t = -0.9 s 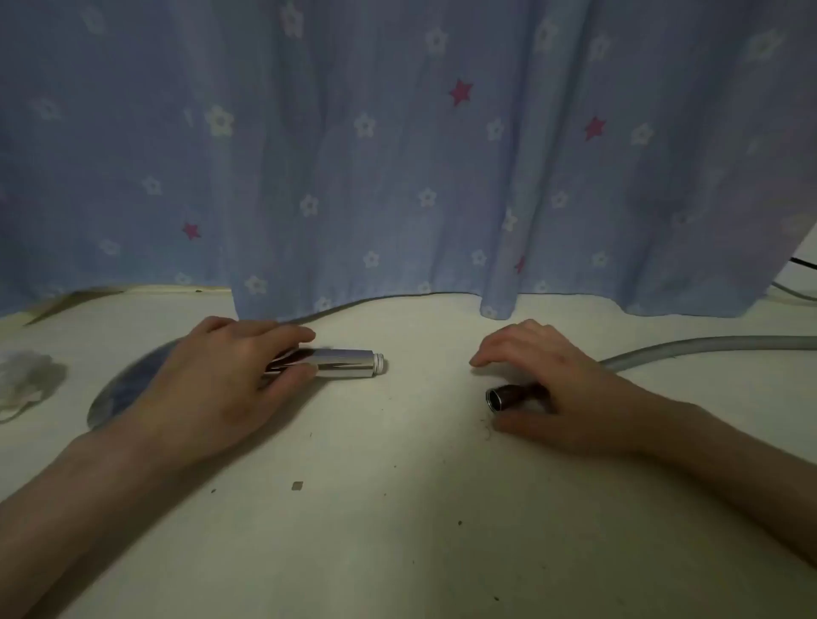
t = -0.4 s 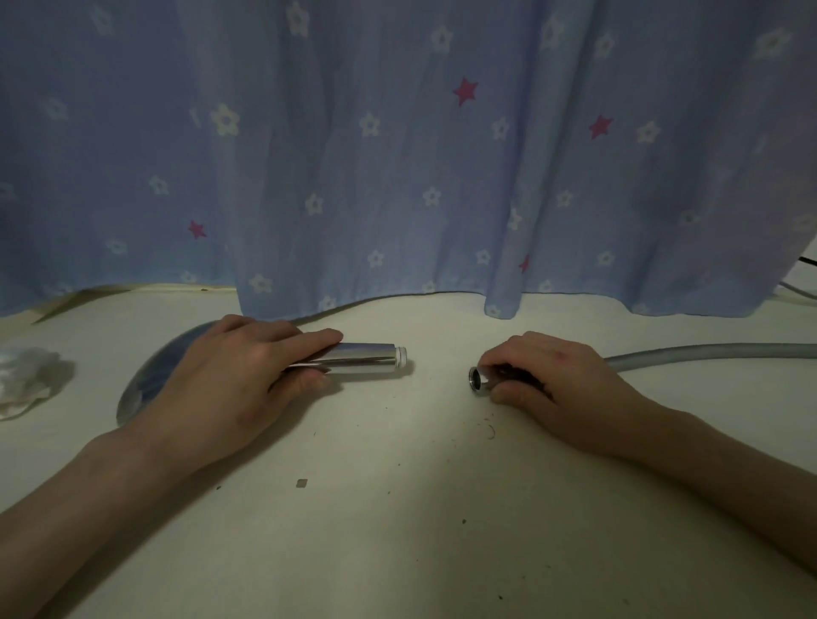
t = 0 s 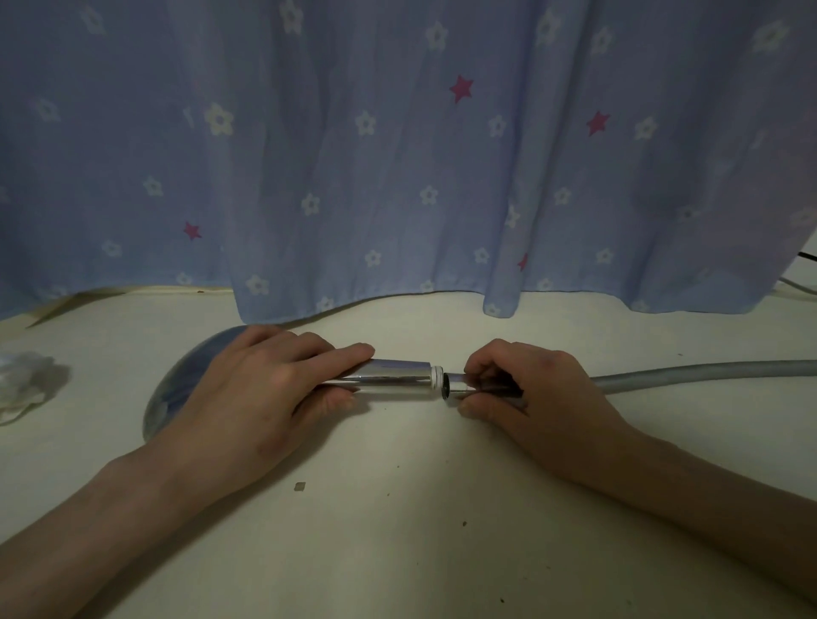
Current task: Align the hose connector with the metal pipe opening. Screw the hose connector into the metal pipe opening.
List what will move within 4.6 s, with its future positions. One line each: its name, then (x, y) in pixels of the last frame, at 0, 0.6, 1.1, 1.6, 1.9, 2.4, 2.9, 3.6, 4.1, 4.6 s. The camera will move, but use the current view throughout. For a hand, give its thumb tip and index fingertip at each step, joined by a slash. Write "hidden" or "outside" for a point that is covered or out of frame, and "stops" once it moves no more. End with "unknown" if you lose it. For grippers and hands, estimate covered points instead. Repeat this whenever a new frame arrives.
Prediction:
chrome shower head: (332, 378) (337, 381) (340, 382) (343, 384) (347, 387) stops
left hand: (352, 386)/(366, 349) (359, 391)/(373, 355) (367, 390)/(376, 360) (366, 395)/(380, 362) (369, 391)/(381, 365) (368, 394)/(380, 366) (369, 395)/(381, 365) (369, 394)/(378, 369) (368, 389)/(378, 363) (367, 399)/(378, 368)
right hand: (458, 401)/(470, 380) (459, 397)/(469, 380) (465, 381)/(451, 370) (464, 391)/(462, 378) (465, 401)/(473, 381) (456, 403)/(463, 376) (458, 401)/(472, 383) (471, 385)/(458, 380) (464, 378)/(459, 375) (455, 400)/(464, 384)

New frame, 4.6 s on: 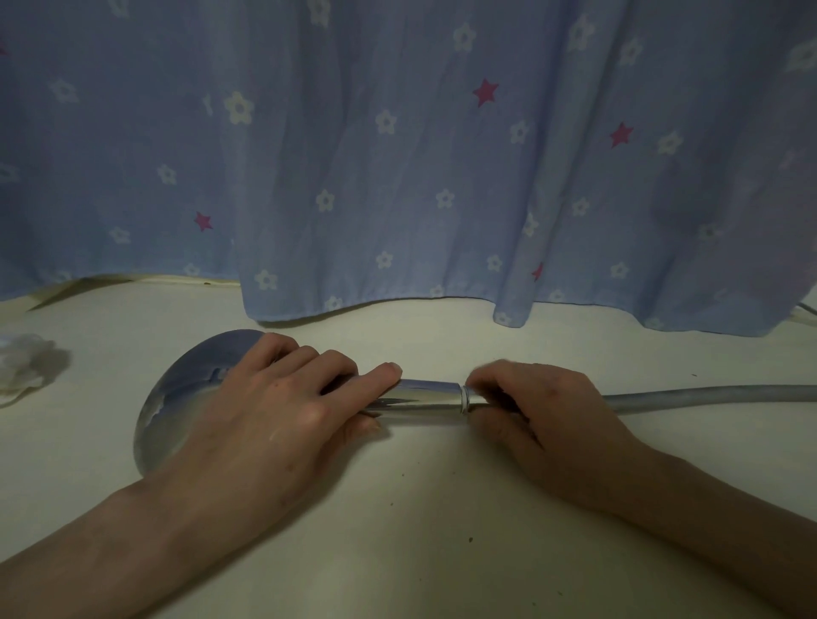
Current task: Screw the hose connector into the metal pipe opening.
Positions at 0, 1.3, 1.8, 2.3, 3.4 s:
chrome shower head: (355, 394) (356, 394) (357, 393) (348, 386) (342, 360)
gray hose with metal connector: (638, 402) (640, 401) (641, 398) (640, 407) (627, 381)
left hand: (375, 403)/(387, 372) (376, 406)/(386, 375) (377, 404)/(386, 371) (359, 397)/(385, 358) (353, 363)/(375, 338)
right hand: (465, 410)/(475, 394) (475, 394)/(480, 400) (475, 396)/(482, 396) (482, 391)/(483, 408) (485, 379)/(479, 371)

